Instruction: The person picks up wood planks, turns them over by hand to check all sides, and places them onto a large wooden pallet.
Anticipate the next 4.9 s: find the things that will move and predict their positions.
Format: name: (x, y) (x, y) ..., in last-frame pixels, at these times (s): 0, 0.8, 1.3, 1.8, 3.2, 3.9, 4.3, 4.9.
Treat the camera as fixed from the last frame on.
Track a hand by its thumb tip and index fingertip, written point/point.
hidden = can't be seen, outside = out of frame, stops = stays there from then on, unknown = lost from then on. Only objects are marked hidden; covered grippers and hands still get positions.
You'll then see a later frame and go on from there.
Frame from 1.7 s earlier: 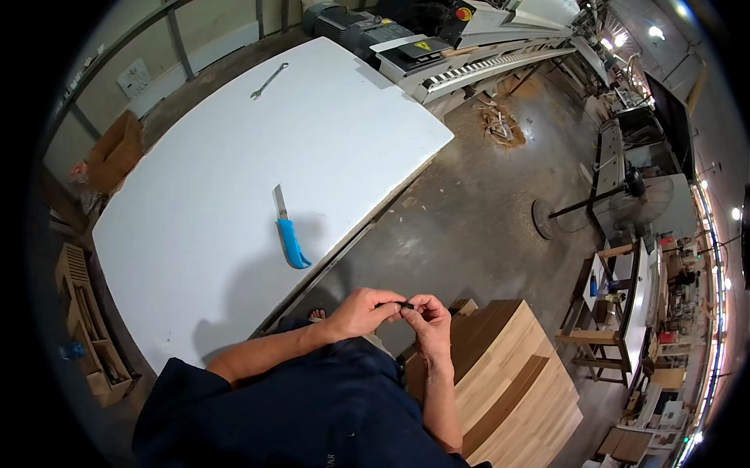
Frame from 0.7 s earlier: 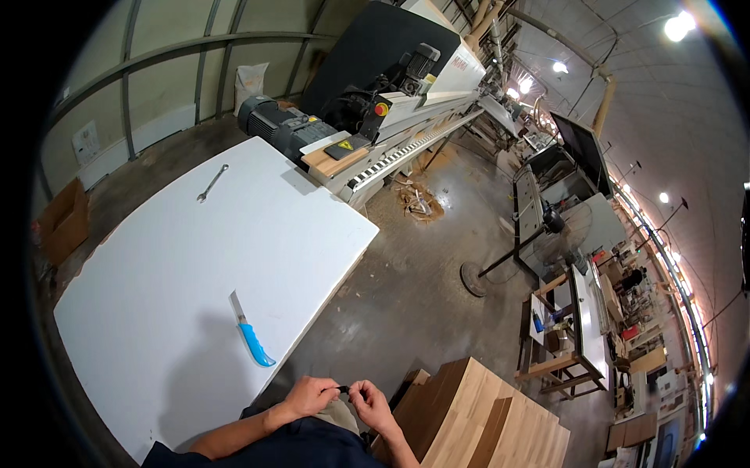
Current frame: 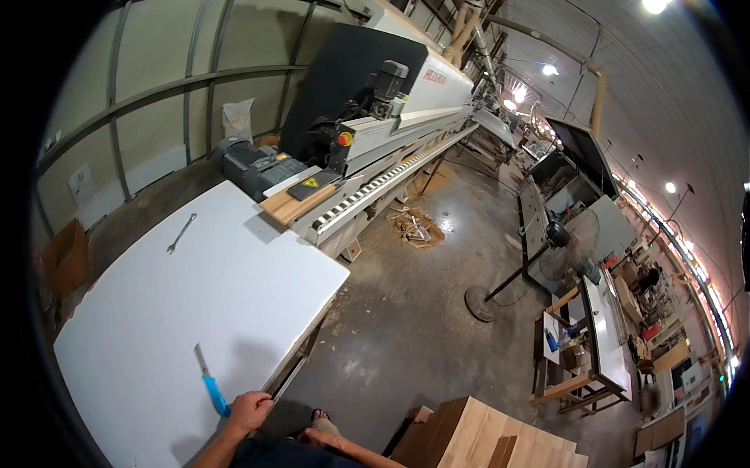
blue-handled knife: (211, 385) (211, 385) (211, 385) (211, 385) (211, 385) (190, 399) (243, 397) (274, 408)
light wood plank: (293, 201) (293, 201) (293, 201) (251, 248) (230, 303) (218, 332) (234, 358) (242, 359)
left hand: (272, 403)/(270, 399) (253, 358)/(251, 358) (246, 246)/(248, 251) (236, 264)/(238, 265) (226, 313)/(202, 307) (203, 410)/(187, 404) (235, 395)/(240, 398) (266, 397)/(241, 394)
right hand: (310, 419)/(316, 415) (321, 438)/(314, 436) (325, 392)/(324, 389) (297, 306)/(297, 307) (269, 286)/(260, 273) (275, 323)/(265, 328) (285, 330)/(276, 335) (268, 330)/(249, 335)

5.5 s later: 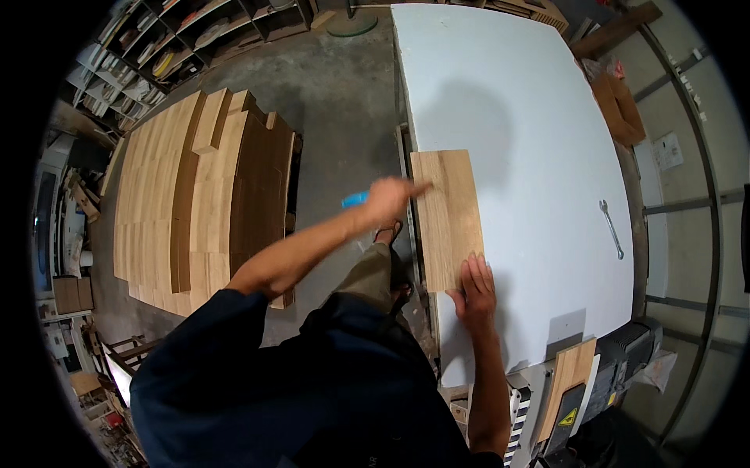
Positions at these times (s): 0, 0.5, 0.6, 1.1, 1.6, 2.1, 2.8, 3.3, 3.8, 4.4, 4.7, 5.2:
blue-handled knife: (382, 194) (384, 184) (389, 191) (393, 197) (468, 135) stops
light wood plank: (448, 218) (423, 218) (417, 217) (477, 224) (530, 216) (530, 216) hidden hidden hidden hidden hidden hidden
light wood plank: (568, 377) (568, 377) (568, 377) (568, 377) (573, 290) (518, 247) (493, 256) (492, 260) (492, 261) (492, 261) hidden hidden
light wood plank: hidden hidden hidden hidden (581, 375) (581, 375) (581, 375) (581, 375) (575, 378) (504, 279) (492, 259) (486, 259)
left hand: (405, 201)/(430, 184) (403, 185)/(419, 162) (412, 194)/(430, 169) (409, 208)/(442, 202) (487, 170)/(505, 162) (461, 218)/(487, 196) (438, 213)/(469, 199) (439, 213)/(462, 200) (458, 243)/(480, 229) (470, 233)/(481, 232) (471, 200)/(482, 190) (440, 213)/(474, 197)
right hand: (451, 290)/(466, 264) (460, 290)/(468, 268) (460, 291)/(470, 269) (454, 309)/(472, 281) (558, 324)/(552, 314) (472, 290)/(477, 285) (442, 326)/(453, 331) (451, 328)/(461, 332) (552, 363)/(548, 354) (483, 332)/(483, 327) (458, 326)/(446, 318) (451, 328)/(465, 334)

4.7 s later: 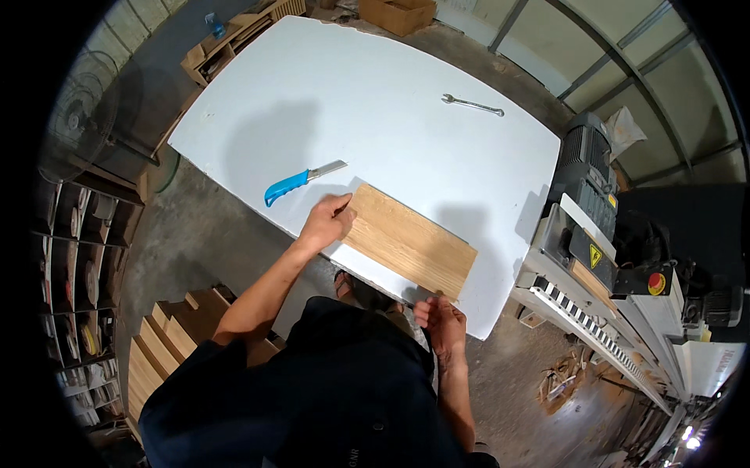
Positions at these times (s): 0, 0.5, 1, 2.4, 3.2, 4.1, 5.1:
light wood plank: (592, 280) (592, 280) (592, 280) (447, 257) (418, 235) (410, 233) (379, 229)
light wood plank: hidden hidden hidden hidden hidden (588, 281) (502, 247)
left hand: (353, 214)/(353, 197) (346, 245)/(352, 210) (346, 250)/(348, 211) (371, 227)/(384, 200) (360, 215)/(361, 222) (384, 234)/(368, 192) (445, 259)/(448, 242)
right hand: (443, 297)/(430, 300) (443, 300)/(456, 292) (510, 262)/(502, 261) (535, 272)/(526, 238) (472, 283)/(464, 284) (411, 274)/(445, 248) (461, 264)/(462, 254)

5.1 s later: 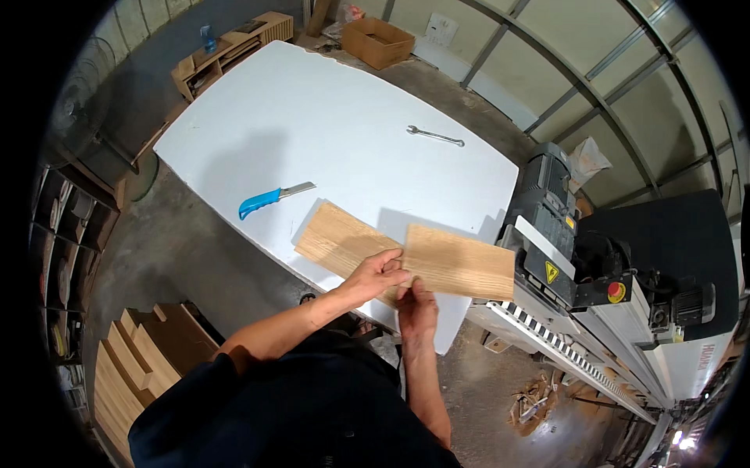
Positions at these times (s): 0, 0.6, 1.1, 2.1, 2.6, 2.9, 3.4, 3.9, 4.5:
light wood plank: (458, 262) (371, 254) (373, 254) (368, 257) (368, 257) (368, 257) (368, 257) hidden hidden
light wood plank: hidden hidden hidden hidden (547, 294) (547, 294) (478, 257) (387, 254) (357, 242)
left hand: (404, 274)/(407, 260) (318, 234)/(326, 225) (326, 229)/(326, 227) (320, 229)/(322, 224) (314, 230)/(312, 221) (303, 230)/(299, 216) (388, 260)/(392, 246) (336, 237)/(344, 229) (386, 288)/(390, 257)
right hand: (420, 280)/(421, 271) (427, 306)/(427, 305) (425, 294)/(418, 302) (467, 285)/(462, 283) (503, 271)/(485, 271) (514, 261)/(495, 258) (442, 269)/(437, 260) (442, 294)/(439, 288) (385, 282)/(410, 260)

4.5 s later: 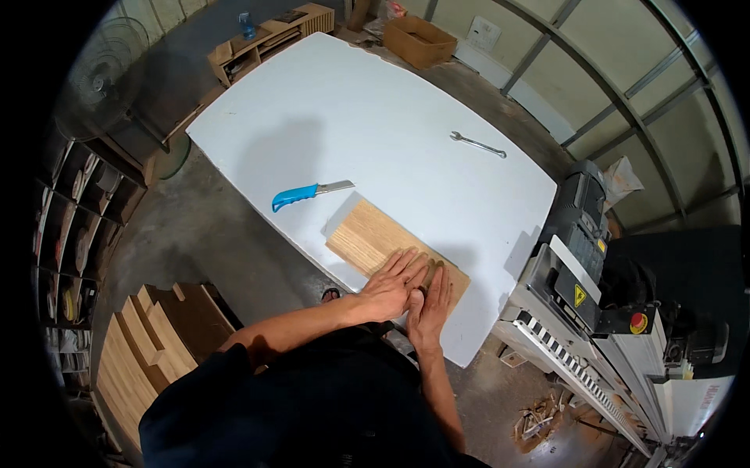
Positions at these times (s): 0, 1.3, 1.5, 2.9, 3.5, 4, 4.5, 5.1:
light wood plank: (390, 248) (416, 241) (413, 239) (342, 272) (187, 335) (143, 333) stops
left hand: (414, 296)/(421, 265) (357, 255)/(355, 217) (356, 255)/(347, 209) (327, 306)/(297, 267) (212, 365)/(209, 360) (160, 358)/(165, 359) (156, 358)/(163, 362) (153, 358)/(160, 358)
right hand: (414, 290)/(441, 270) (450, 297)/(485, 272) (451, 295)/(485, 269) (441, 259)/(447, 246) (204, 278)/(199, 266) (135, 300)/(137, 297) (133, 308)/(136, 306) (130, 309)/(134, 307)

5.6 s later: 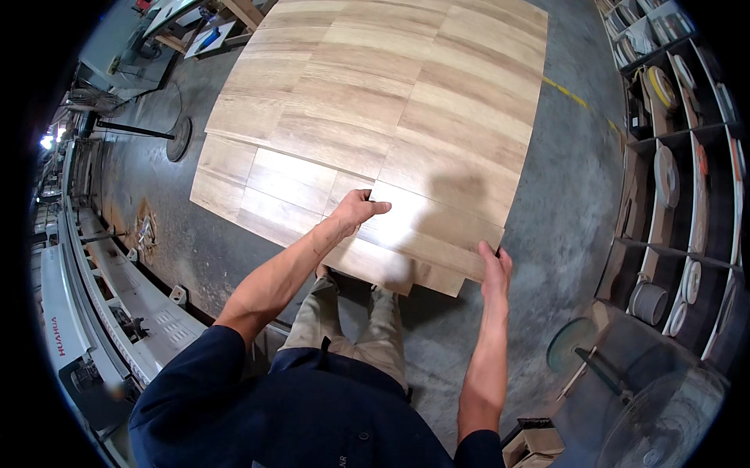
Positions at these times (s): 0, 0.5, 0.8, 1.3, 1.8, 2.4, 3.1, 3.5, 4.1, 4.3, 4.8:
light wood plank: (428, 232) (433, 229) (419, 231) (305, 208) (324, 196) (327, 200) (323, 189) (323, 189) (323, 189) (323, 189) hidden
left hand: (392, 205)/(387, 203) (382, 208)/(376, 206) (364, 214)/(361, 198) (275, 194)/(277, 192) (296, 179)/(296, 184) (302, 199)/(298, 189) (383, 224)/(380, 213) (375, 210)/(380, 206) (327, 238)/(328, 244) (323, 263)/(322, 266) (305, 279)/(297, 278)
right hand: (483, 243)/(484, 238) (489, 250)/(497, 247) (480, 262)/(491, 253) (353, 242)/(356, 236) (375, 239)/(381, 235) (434, 261)/(416, 228) (503, 286)/(485, 275) (506, 275)/(485, 255) (454, 362)/(445, 351) (419, 392)/(413, 382) (264, 381)/(269, 374)

